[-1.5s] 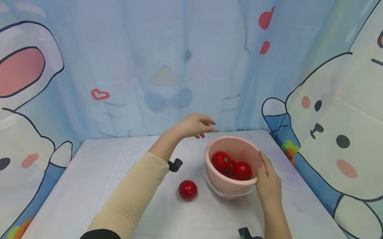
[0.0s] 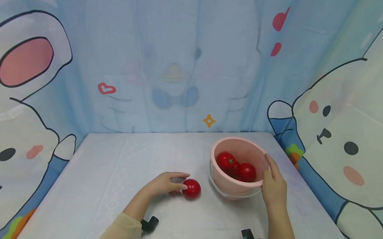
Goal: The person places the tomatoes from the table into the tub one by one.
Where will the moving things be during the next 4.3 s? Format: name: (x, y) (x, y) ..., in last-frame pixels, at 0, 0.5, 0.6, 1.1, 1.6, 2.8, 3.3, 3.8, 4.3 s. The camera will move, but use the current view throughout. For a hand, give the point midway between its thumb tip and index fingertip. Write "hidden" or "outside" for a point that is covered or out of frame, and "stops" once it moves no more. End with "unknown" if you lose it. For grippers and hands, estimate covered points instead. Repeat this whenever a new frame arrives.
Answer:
red tomato: (191, 189) (192, 189) (192, 188) (192, 188) (191, 176) (248, 154) (251, 170) (248, 174) (248, 174)
left hand: (198, 180) (201, 182) (201, 182) (201, 182) (200, 170) (259, 149) (265, 166) (266, 167) (258, 148)

